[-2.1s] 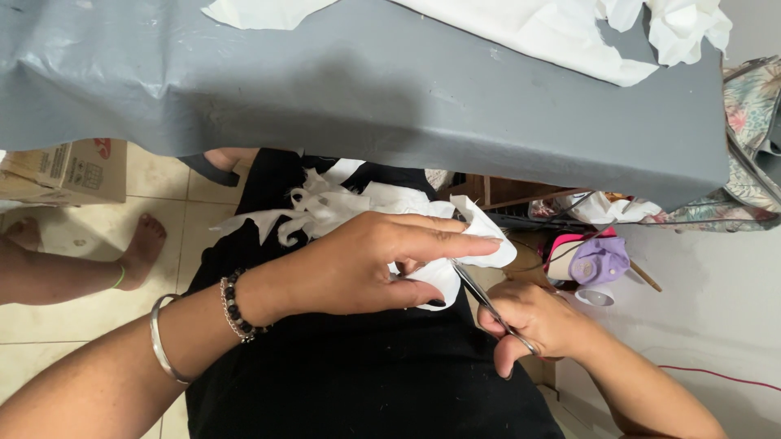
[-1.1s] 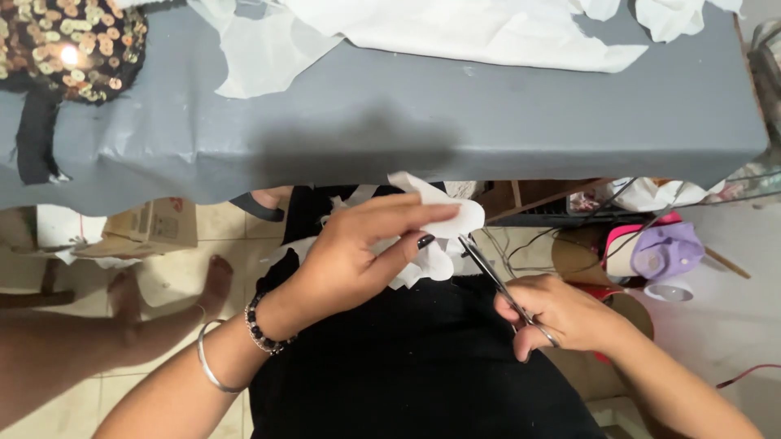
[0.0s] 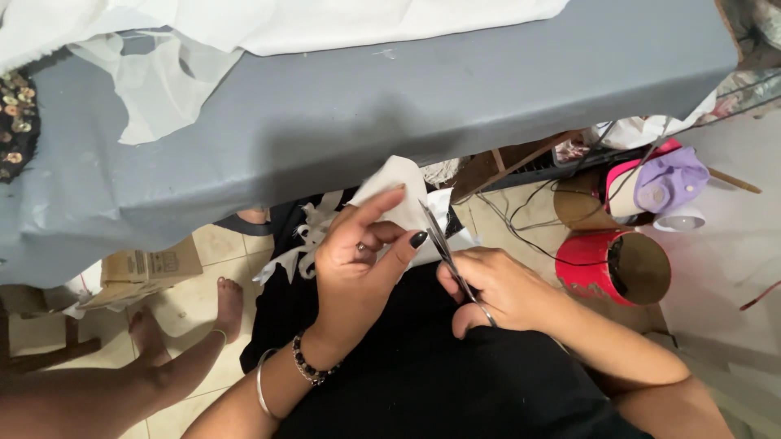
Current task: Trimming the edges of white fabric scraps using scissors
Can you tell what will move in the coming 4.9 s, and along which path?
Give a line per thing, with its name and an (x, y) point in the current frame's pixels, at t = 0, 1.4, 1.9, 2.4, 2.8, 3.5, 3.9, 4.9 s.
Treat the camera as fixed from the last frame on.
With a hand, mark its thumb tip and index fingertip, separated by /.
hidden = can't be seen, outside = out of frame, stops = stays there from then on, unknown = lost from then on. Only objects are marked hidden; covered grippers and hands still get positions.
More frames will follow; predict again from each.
left hand: (415, 238)/(393, 190) (418, 246)/(389, 197) (423, 242)/(390, 186) (420, 242)/(386, 193) (420, 244)/(381, 198) (413, 244)/(376, 200) (412, 245)/(373, 201) (420, 251)/(397, 207)
right hand: (456, 339)/(451, 291) (440, 333)/(458, 294) (454, 343)/(452, 295) (447, 334)/(452, 293) (449, 332)/(445, 295) (451, 337)/(446, 300) (450, 340)/(448, 303) (466, 328)/(461, 300)

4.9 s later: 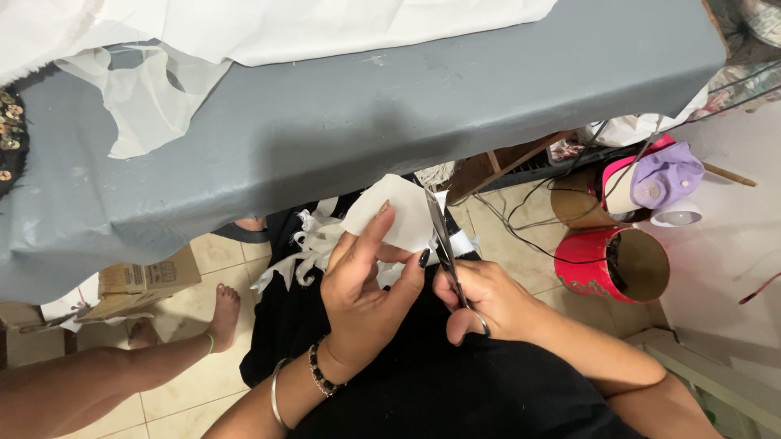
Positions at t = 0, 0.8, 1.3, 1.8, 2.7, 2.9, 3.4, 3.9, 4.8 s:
metal scissors: (450, 263) (463, 262) (468, 264) (465, 272) (472, 272) (472, 271) (484, 273) (493, 283) (494, 286)
small white fabric piece: (393, 213) (391, 204) (393, 201) (397, 201) (416, 213) (416, 213) (424, 221) (422, 234) (426, 251)
left hand: (413, 255)/(387, 213) (403, 253)/(386, 207) (391, 259)/(392, 205) (413, 235)/(399, 206) (421, 245)/(409, 209) (419, 249)/(409, 213) (421, 257)/(416, 221) (411, 270)/(418, 222) (421, 281)/(433, 228)
right hand: (460, 331)/(456, 303) (448, 326)/(475, 302) (458, 328)/(480, 304) (477, 341)/(470, 304) (478, 338)/(468, 305) (478, 338)/(471, 304) (491, 340)/(492, 306) (506, 347)/(510, 311) (509, 349)/(497, 307)

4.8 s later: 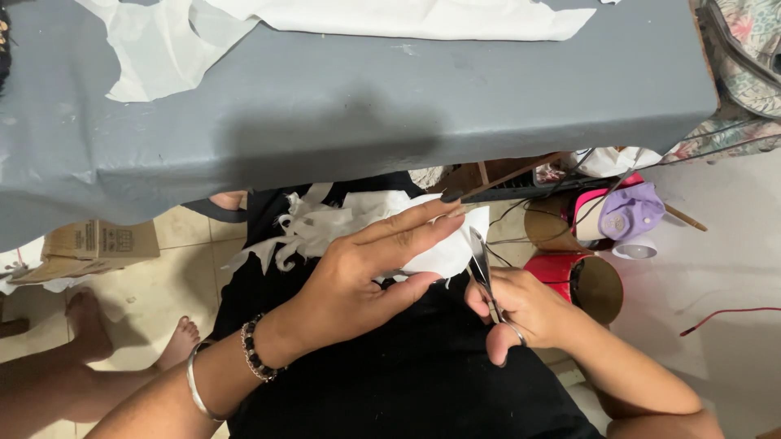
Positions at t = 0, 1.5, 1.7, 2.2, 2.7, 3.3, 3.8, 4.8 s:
metal scissors: (489, 290) (485, 273) (480, 272) (476, 244) (467, 241) (489, 278) (471, 269) (472, 272)
small white fabric piece: (444, 244) (433, 240) (437, 241) (432, 238) (436, 231) (447, 244) (419, 248) (395, 261)
left hand: (434, 274)/(457, 221) (428, 235)/(420, 250) (428, 228)/(434, 227) (428, 225)/(427, 220) (417, 223)/(421, 208) (445, 229)/(447, 235) (415, 231)/(427, 232) (396, 237)/(402, 249)
right hand: (501, 352)/(488, 312) (480, 334)/(501, 308) (477, 329)/(500, 307) (489, 299)/(497, 284) (478, 296)/(484, 279) (499, 348)/(489, 301) (482, 343)/(471, 299) (486, 343)/(496, 307)

